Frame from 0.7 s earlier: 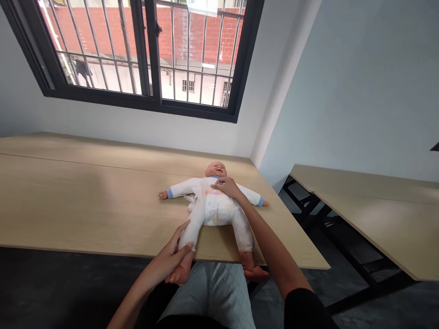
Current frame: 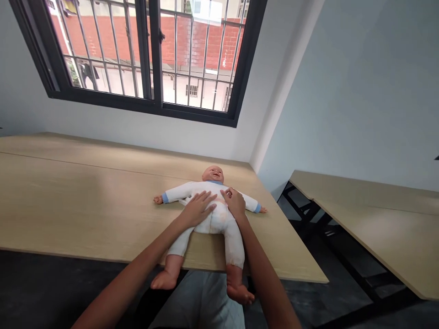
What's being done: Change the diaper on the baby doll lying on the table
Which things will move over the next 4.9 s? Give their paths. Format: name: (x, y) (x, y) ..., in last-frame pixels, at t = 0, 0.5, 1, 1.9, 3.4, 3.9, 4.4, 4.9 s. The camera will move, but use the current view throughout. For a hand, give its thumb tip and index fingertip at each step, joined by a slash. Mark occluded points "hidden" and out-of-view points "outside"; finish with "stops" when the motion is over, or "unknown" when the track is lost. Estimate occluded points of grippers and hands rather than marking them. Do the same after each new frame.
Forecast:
left hand: (215, 206)/(218, 197) (199, 191)/(200, 191) (228, 213)/(232, 211) (226, 212)/(230, 212) (220, 205)/(227, 202) (215, 205)/(226, 202) (215, 202)/(224, 199) (183, 193)/(182, 193)
right hand: (221, 191)/(225, 196) (243, 184)/(240, 190) (234, 193)/(234, 193) (234, 208)/(233, 207) (233, 203)/(227, 203) (225, 209)/(220, 210) (224, 211)/(218, 204) (248, 204)/(241, 203)

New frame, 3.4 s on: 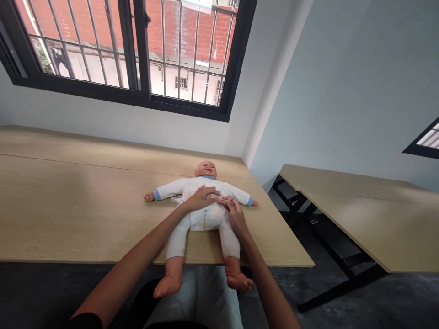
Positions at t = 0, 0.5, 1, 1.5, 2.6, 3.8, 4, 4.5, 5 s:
left hand: (215, 201)/(221, 197) (210, 200)/(221, 197) (210, 198)/(218, 194) (177, 189)/(176, 190) (176, 191)/(175, 186) (182, 202)/(184, 202) (179, 202)/(180, 200) (174, 201)/(178, 200) (175, 201)/(178, 199)
right hand: (228, 197)/(222, 198) (221, 204)/(215, 205) (219, 206)/(213, 199) (243, 198)/(235, 198) stops

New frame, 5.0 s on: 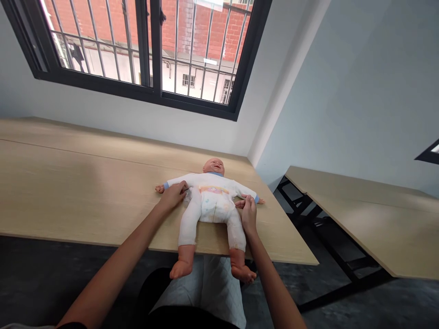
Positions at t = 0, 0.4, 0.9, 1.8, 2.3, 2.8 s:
left hand: (184, 194)/(186, 193) (178, 184)/(180, 182) (187, 183)/(182, 181) (213, 196)/(211, 196) (215, 215)/(218, 199) (204, 211)/(203, 207)
right hand: (249, 196)/(242, 197) (244, 195)/(240, 197) (191, 195)/(191, 188) (236, 191)/(231, 186) (220, 206)/(216, 198) (230, 216)/(232, 214)

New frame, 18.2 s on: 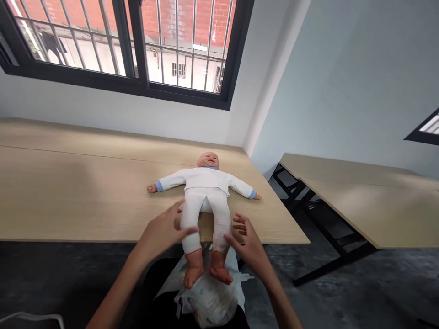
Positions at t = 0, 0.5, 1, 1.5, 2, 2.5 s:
left hand: (195, 228)/(187, 201) (188, 274)/(206, 244) (187, 264)/(204, 248) (201, 264)/(206, 250) (216, 266)/(213, 268) (214, 265)/(211, 266)
right hand: (225, 234)/(234, 213) (221, 275)/(218, 241) (220, 260)/(218, 241) (223, 248)/(223, 260) (216, 257)/(213, 279) (213, 258)/(208, 280)

